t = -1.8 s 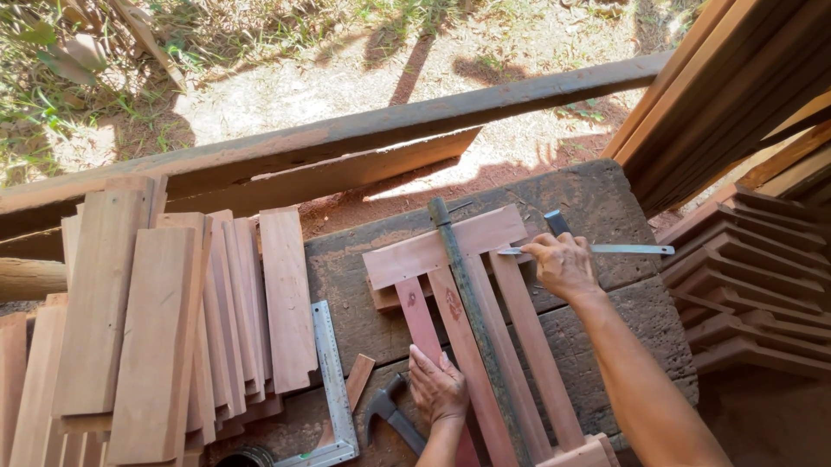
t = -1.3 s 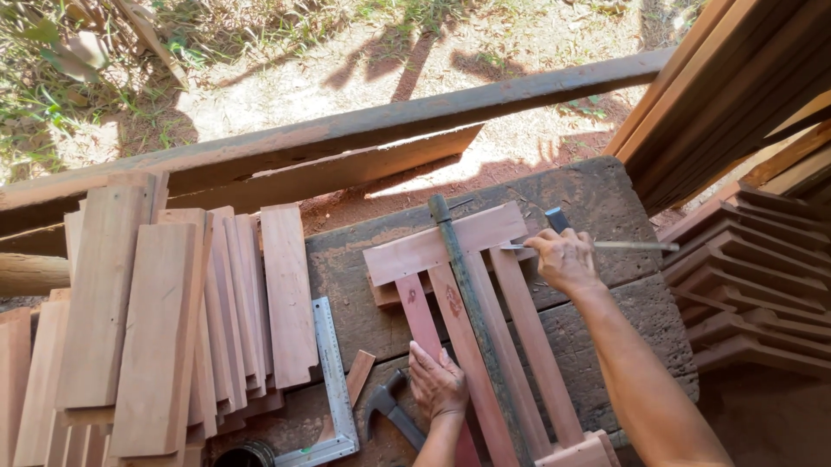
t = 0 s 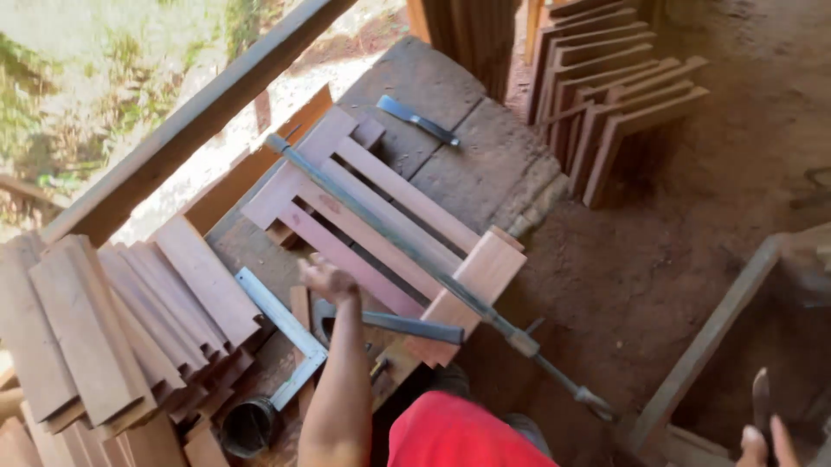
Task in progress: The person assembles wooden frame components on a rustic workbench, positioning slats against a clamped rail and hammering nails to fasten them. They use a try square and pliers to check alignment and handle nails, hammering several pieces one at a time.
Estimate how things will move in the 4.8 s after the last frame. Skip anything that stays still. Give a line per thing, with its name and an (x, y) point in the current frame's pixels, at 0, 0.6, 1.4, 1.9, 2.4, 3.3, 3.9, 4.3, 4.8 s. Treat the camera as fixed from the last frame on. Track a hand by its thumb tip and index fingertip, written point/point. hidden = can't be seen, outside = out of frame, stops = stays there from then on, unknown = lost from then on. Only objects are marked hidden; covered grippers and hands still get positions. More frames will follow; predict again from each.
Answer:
thin metal saw blade knife: (762, 422) outside hidden hidden hidden hidden hidden hidden hidden
yellow and black pliers: (377, 368) (377, 368) (377, 368) (377, 368) (377, 368) (324, 365) (281, 357) (312, 331) (332, 289)
small nail: hidden hidden hidden hidden hidden (213, 429) (216, 381) (231, 342) (257, 291)
left hand: (317, 259)/(317, 254) (595, 359)/(600, 337) (538, 420)/(529, 391) (357, 424)/(350, 414) (233, 430)/(226, 426) (210, 434)/(214, 429) (218, 388)/(215, 373) (233, 342)/(236, 334) (257, 297)/(257, 292)
right hand: (742, 430)/(765, 416) outside outside unknown

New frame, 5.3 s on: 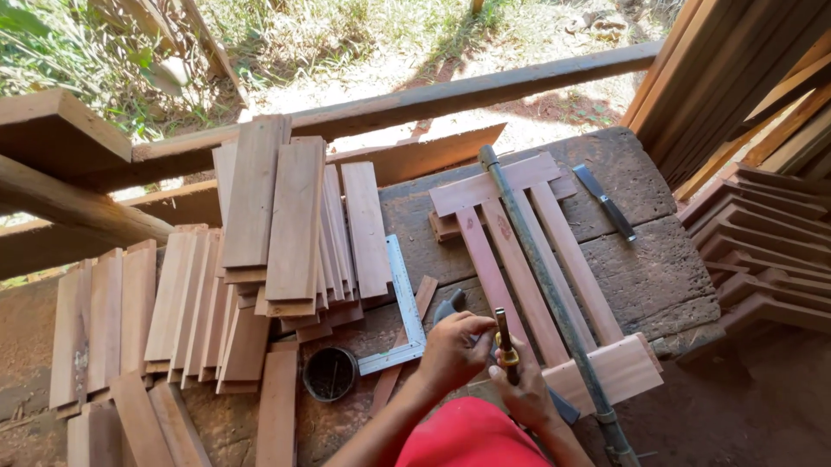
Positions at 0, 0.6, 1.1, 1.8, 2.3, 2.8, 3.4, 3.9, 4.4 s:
yellow and black pliers: (506, 350) (536, 360) (539, 384) (539, 399) (513, 374) (537, 402) (461, 431) outside (408, 407)
small nail: (495, 330) (510, 345) hidden hidden hidden hidden hidden hidden hidden
left hand: (490, 331)/(495, 325) (500, 349)/(505, 345) (516, 397)/(523, 381) (515, 402)/(522, 388) (504, 367)/(503, 345) (512, 392)/(499, 398) (408, 422)/(429, 453) outside outside/(327, 455)
right hand: (497, 373)/(500, 338) (505, 384)/(520, 338) (503, 377)/(510, 350) (510, 379)/(528, 355) (504, 393)/(509, 353) (529, 440)/(534, 409) (461, 450)/(474, 423) outside (424, 424)/(404, 386)

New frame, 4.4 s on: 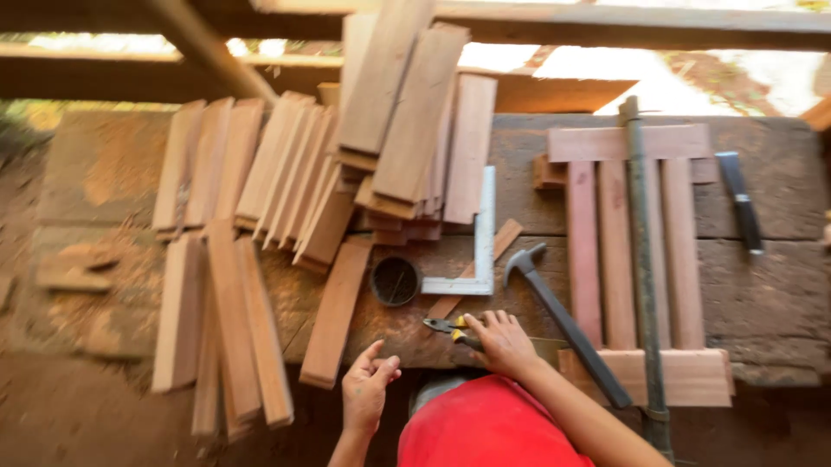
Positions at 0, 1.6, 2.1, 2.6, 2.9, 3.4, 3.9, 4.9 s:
claw hammer: (562, 320) hidden hidden (654, 314) (700, 242) (682, 228) (692, 240) (728, 231)
left hand: (393, 363)/(384, 344) (687, 155)/(680, 155) (688, 158)/(681, 157) (691, 159)/(684, 161) (696, 158)/(685, 162) (694, 157)/(684, 162) (681, 155)/(681, 160) (675, 140)/(676, 138)

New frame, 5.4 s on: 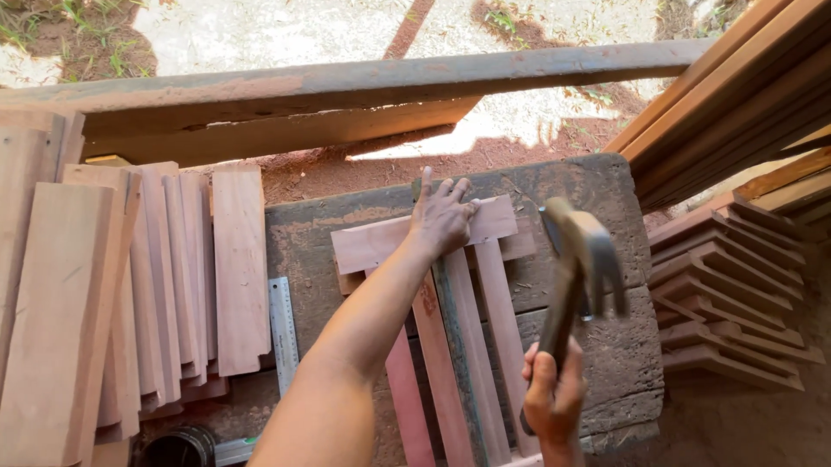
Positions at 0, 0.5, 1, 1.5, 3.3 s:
claw hammer: (564, 298) (552, 301) (523, 294) (508, 286) outside
left hand: (470, 210)/(475, 199) (467, 210)/(475, 198) (466, 207)/(471, 199) (464, 208)/(471, 197) outside
right hand: (541, 353)/(538, 336) (528, 352)/(528, 335) (516, 333)/(515, 323) (507, 322)/(506, 315) outside

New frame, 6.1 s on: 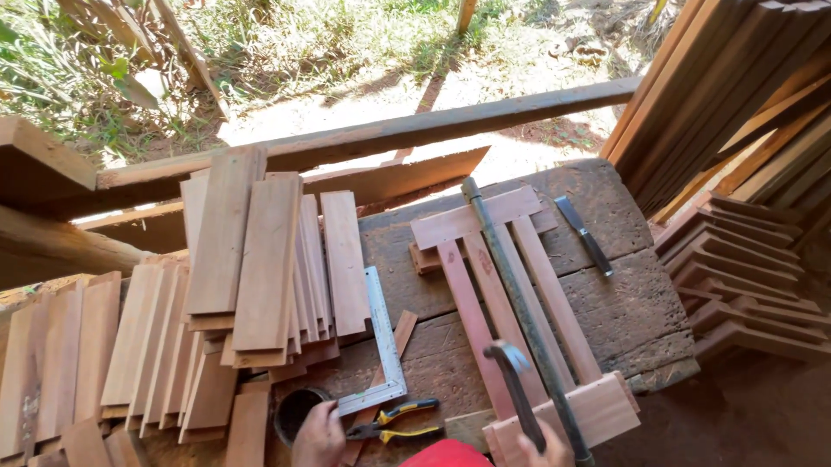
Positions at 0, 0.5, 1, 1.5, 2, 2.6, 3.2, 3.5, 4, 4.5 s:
claw hammer: (518, 396) (540, 250) (539, 295) (501, 373) (500, 369) (507, 277) (508, 311) (518, 377) (533, 380) (528, 363)
small nail: (336, 407) (388, 372) (413, 272) (438, 241) (437, 243) (446, 248) (427, 238) (444, 231) (462, 230) (463, 234)
left hand: (336, 417)/(336, 404) (387, 384)/(387, 376) (415, 276)/(414, 272) (438, 247)/(440, 240) (439, 246)/(440, 243) (444, 252)/(447, 247) (427, 240)/(431, 238) (448, 236)/(449, 229) (463, 235)/(463, 231) (464, 237)/(465, 232)
right hand: (520, 431)/(528, 411) (540, 279)/(550, 271) (536, 327)/(542, 318) (508, 410)/(514, 393) (510, 404)/(515, 390) (512, 313)/(520, 294) (510, 345)/(508, 342) (530, 412)/(529, 405) (535, 422)/(539, 411) (531, 398)/(532, 389)

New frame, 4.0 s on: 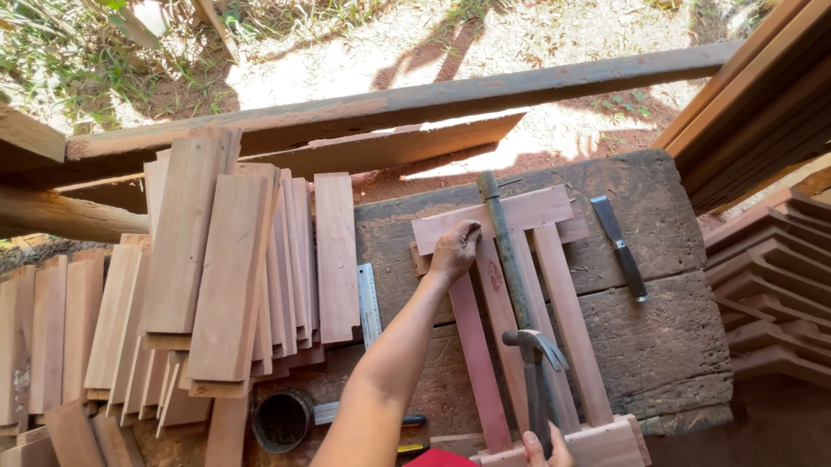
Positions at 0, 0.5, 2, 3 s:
claw hammer: (536, 389) (532, 381) (579, 393) (570, 394)
left hand: (477, 234)/(478, 228) (478, 236)/(480, 230) (521, 224)/(519, 220) (514, 220)/(514, 218)
right hand: (531, 436)/(537, 421) (528, 423)/(532, 409) (558, 438)/(563, 428) (554, 440)/(557, 432)

